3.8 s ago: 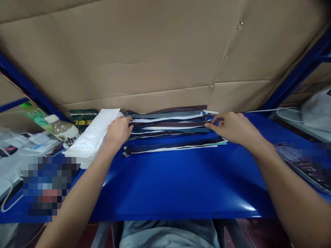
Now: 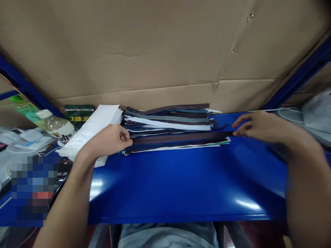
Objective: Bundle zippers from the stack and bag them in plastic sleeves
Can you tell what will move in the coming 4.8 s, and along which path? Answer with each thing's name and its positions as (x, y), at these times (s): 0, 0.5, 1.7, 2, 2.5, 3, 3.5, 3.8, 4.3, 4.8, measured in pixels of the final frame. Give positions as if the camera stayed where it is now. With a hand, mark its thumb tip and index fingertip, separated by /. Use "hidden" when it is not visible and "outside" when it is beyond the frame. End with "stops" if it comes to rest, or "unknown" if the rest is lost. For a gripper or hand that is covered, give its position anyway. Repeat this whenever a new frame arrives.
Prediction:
dark brown zipper: (178, 138) (178, 145) (175, 144) stops
white zipper: (170, 125) (170, 125) (170, 125) (172, 126) (215, 135) (213, 135) (169, 121) (167, 117) (159, 128) (156, 129)
left hand: (130, 142)/(127, 146) (135, 148)/(127, 151) (129, 118)/(127, 114) (130, 117)/(130, 118) (172, 136)/(173, 138) (173, 140)/(174, 141) (132, 120)/(132, 120) (123, 115)/(121, 108) (174, 147)/(169, 145) (172, 146)/(173, 147)
right hand: (241, 131)/(235, 128) (229, 138)/(226, 129) (195, 140)/(195, 142) (193, 140)/(193, 141) (176, 141)/(172, 142) (180, 141)/(180, 145) (209, 125)/(207, 125) (214, 120)/(214, 122) (180, 144)/(179, 141) (178, 146)/(175, 146)

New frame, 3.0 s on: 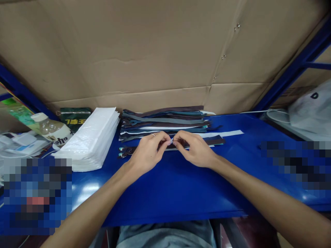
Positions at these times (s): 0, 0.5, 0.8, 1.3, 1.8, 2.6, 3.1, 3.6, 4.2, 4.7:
white zipper: (207, 136) (165, 123) (163, 119) (156, 130) (153, 131) (155, 130) (154, 130) (173, 127) (177, 139) (178, 143)
left hand: (169, 141)/(170, 143) (129, 122)/(129, 122) (120, 117)/(119, 111) (170, 148)/(166, 146) (168, 147)/(169, 148) (172, 147)/(169, 147) (167, 143)/(168, 146) (128, 130)/(127, 133) (128, 146)/(122, 151) (134, 142)/(128, 145)
right hand: (176, 142)/(176, 146) (203, 127)/(202, 127) (208, 121)/(208, 123) (176, 145)/(175, 142) (174, 147)/(171, 147) (173, 145)/(172, 147) (174, 143)/(177, 148) (212, 126)/(218, 131) (227, 130)/(236, 138) unknown

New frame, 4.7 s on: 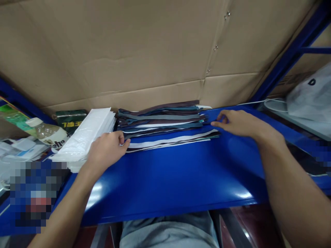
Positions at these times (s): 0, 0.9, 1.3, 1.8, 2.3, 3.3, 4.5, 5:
bundle of assorted zippers: (170, 143) (168, 144) (168, 143) (167, 145) (165, 143) (141, 135) (147, 128) (190, 157)
white padded plastic sleeve: hidden hidden hidden hidden hidden (69, 139) (88, 135) (149, 147)
left hand: (129, 141)/(123, 145) (158, 146)/(161, 146) (163, 146)/(161, 145) (164, 148)/(165, 148) (162, 146)/(160, 152) (136, 114)/(144, 111) (95, 144)/(101, 140) (166, 149)/(167, 150)

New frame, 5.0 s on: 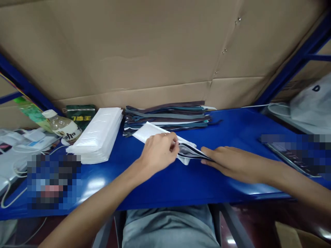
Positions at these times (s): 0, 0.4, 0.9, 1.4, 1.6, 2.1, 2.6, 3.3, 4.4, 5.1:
bundle of assorted zippers: (195, 153) (192, 156) (185, 152) (196, 156) (189, 155) (191, 154) hidden hidden hidden hidden
white padded plastic sleeve: (160, 140) (155, 147) (153, 153) (154, 152) (155, 152) (155, 152) (151, 152) (151, 151) (153, 153) (150, 151)
left hand: (174, 144)/(175, 145) (175, 170)/(176, 142) (187, 166)/(175, 148) (186, 164)/(175, 148) (189, 165)/(177, 150) (177, 165)/(171, 144) (179, 164)/(173, 147) (171, 155)/(164, 138) (170, 163)/(176, 149) (176, 169)/(177, 160)
right hand: (204, 162)/(205, 161) (199, 164)/(203, 168) (183, 161)/(191, 163) (204, 164)/(198, 155) (191, 163)/(188, 162) (194, 158)/(190, 151) (176, 157)/(176, 161) (183, 154)/(180, 153) (181, 147)/(183, 149) (176, 148)/(173, 146)

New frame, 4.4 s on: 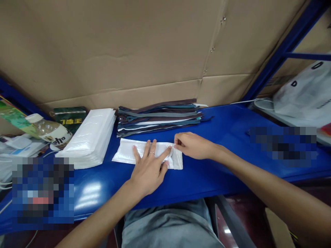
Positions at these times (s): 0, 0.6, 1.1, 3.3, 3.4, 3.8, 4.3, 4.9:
white padded plastic sleeve: (148, 153) (145, 152) (146, 149) (219, 117) (219, 117) (222, 118) stops
gray zipper: (158, 114) (158, 114) (158, 114) (158, 114) (158, 114) (158, 114) (160, 122) (163, 132)
left hand: (166, 161)/(171, 147) (172, 167)/(173, 159) (164, 159)/(172, 155) (154, 136)/(155, 134) (142, 128)/(143, 125) (122, 113)/(121, 111) unknown
right hand: (176, 146)/(179, 147) (171, 147)/(168, 145) (176, 153)/(166, 151) (206, 114)/(206, 111) unknown

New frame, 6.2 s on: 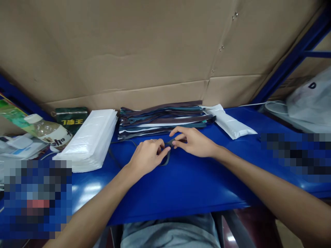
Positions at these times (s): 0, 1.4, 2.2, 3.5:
gray zipper: (167, 153) (174, 142) (166, 146) (166, 146)
left hand: (169, 149)/(165, 151) (130, 145)/(125, 148) (132, 121)/(132, 120) (118, 117)/(116, 117)

